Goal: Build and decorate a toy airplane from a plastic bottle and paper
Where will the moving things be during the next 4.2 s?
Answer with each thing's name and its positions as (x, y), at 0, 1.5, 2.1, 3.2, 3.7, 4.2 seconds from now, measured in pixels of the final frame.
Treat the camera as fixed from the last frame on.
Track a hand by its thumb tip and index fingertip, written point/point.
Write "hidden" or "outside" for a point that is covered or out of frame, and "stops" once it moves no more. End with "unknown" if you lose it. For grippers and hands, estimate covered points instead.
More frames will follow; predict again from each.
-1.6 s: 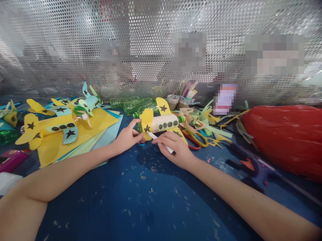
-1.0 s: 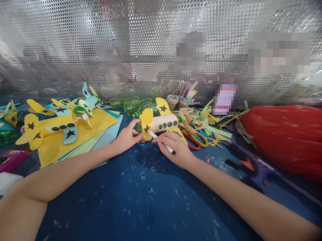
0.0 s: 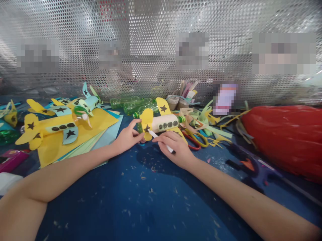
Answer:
white marker pen: (163, 142) (163, 141) (162, 144) (162, 144) (167, 145) (164, 157)
left hand: (145, 134)/(143, 122) (145, 134)/(143, 122) (145, 134)/(143, 122) (145, 134)/(143, 122) (143, 131)/(143, 122) (139, 128)/(141, 123)
right hand: (160, 142)/(153, 142) (161, 142)/(153, 141) (159, 144)/(153, 145) (160, 143)/(153, 145) (164, 143)/(159, 145) (160, 155)/(157, 155)

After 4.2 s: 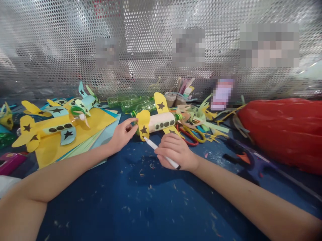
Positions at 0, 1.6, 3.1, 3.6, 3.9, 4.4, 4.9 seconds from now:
bottle airplane with yellow wings: (159, 123) (153, 121) (97, 93) (70, 96) (72, 95) (64, 96) (67, 93)
white marker pen: (162, 153) (192, 120) (161, 147) (161, 148) (160, 147) (159, 147) (182, 124)
left hand: (137, 126)/(139, 121) (134, 124)/(133, 114) (89, 102)/(80, 101) (71, 101)/(58, 97) (69, 101)/(57, 98) (66, 105)/(52, 98) (108, 103)/(107, 94)
right hand: (158, 152)/(155, 152) (184, 119)/(189, 114) (157, 147)/(154, 147) (156, 147)/(153, 147) (155, 147)/(152, 147) (155, 146)/(152, 146) (175, 118)/(174, 120)

